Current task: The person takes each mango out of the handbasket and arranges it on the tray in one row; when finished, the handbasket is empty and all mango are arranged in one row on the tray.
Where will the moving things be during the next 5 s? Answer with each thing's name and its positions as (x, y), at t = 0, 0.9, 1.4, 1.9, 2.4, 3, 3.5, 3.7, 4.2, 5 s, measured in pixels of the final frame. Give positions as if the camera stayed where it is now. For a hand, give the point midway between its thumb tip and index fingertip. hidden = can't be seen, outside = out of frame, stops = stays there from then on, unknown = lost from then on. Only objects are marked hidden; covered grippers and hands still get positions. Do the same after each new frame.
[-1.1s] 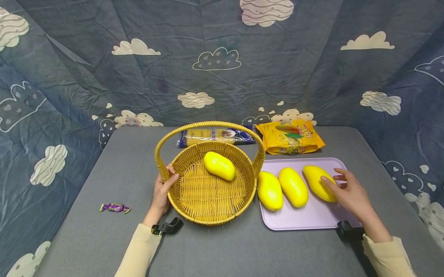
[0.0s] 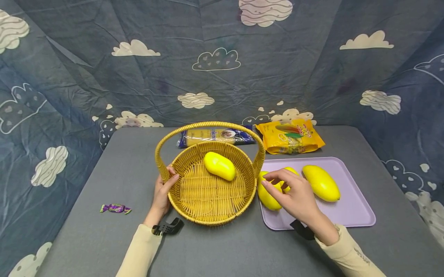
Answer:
yellow mango: (219, 165) (219, 165) (219, 167) (219, 168) (219, 171) (218, 177) (218, 180) (219, 182) (221, 181) (232, 185)
right hand: (271, 181) (222, 168) (216, 161) (216, 161) (217, 164) (217, 170) (215, 174) (215, 176) (218, 173) (233, 178)

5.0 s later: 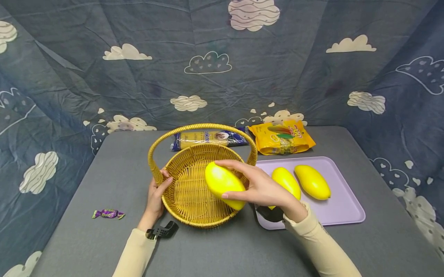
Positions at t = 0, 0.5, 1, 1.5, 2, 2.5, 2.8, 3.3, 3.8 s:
yellow mango: (225, 185) (261, 180) (302, 162) (331, 158) (342, 164) (340, 174) (336, 177) stops
right hand: (226, 178) (268, 171) (312, 157) (340, 155) (348, 156) (344, 163) (341, 166) stops

